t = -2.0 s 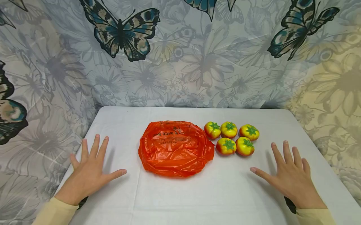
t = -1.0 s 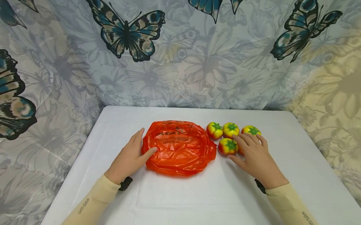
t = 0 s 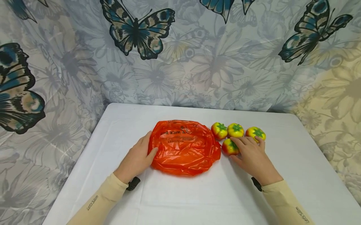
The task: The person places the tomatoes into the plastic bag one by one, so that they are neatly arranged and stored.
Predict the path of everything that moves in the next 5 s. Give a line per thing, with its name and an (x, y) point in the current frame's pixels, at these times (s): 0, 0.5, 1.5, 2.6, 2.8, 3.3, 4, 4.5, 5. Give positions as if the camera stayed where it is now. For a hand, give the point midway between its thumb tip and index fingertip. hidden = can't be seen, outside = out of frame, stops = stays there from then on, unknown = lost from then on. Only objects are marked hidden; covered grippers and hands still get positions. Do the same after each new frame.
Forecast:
yellow-red tomato: (231, 147) (224, 135) (170, 131) (169, 133) (169, 133) (171, 135) stops
yellow-red tomato: (250, 149) (250, 149) (250, 149) (250, 149) (250, 149) (250, 149) (250, 148) (249, 147) (237, 134)
right hand: (237, 149) (228, 138) (173, 132) (173, 134) (172, 134) (189, 132) (252, 146) (251, 146) (239, 136)

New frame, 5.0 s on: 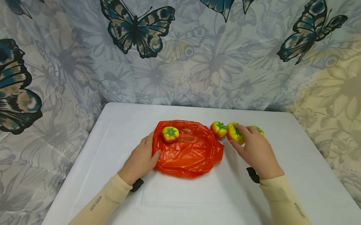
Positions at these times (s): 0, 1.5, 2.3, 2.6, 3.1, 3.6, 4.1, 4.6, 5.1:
yellow-red tomato: (236, 133) (190, 133) stops
right hand: (238, 135) (191, 133) (188, 135) (188, 135) (189, 134) (219, 125) (257, 130) (257, 132) (255, 129)

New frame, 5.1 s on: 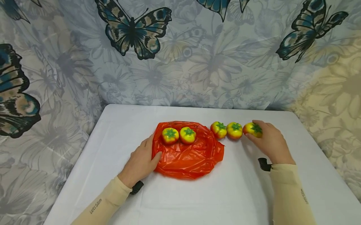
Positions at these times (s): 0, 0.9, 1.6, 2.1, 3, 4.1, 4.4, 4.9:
yellow-red tomato: (253, 131) (198, 137) (169, 150) (167, 152) (168, 153) (171, 153) stops
right hand: (255, 129) (199, 138) (170, 151) (168, 152) (168, 153) (234, 122) (239, 126) (237, 129)

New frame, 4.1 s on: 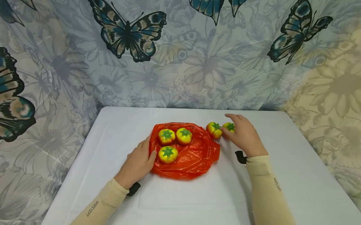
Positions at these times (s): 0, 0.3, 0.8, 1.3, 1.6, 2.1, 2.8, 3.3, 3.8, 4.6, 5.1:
yellow-red tomato: (229, 129) (229, 129) (229, 130) (233, 128) (229, 124) (210, 131) (189, 147) (186, 152) (186, 155) stops
right hand: (228, 123) (234, 126) (231, 129) (235, 126) (231, 124) (213, 130) (191, 148) (187, 153) (187, 157) (188, 158) (200, 139)

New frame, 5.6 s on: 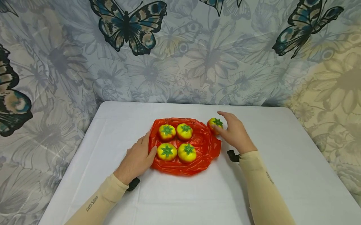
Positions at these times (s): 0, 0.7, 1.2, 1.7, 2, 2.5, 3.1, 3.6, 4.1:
yellow-red tomato: (215, 126) (215, 125) (217, 125) (218, 123) (217, 123) (211, 124) (202, 131) (200, 135) (199, 138)
right hand: (221, 120) (219, 124) (221, 123) (222, 121) (221, 121) (214, 123) (205, 131) (202, 136) (201, 139)

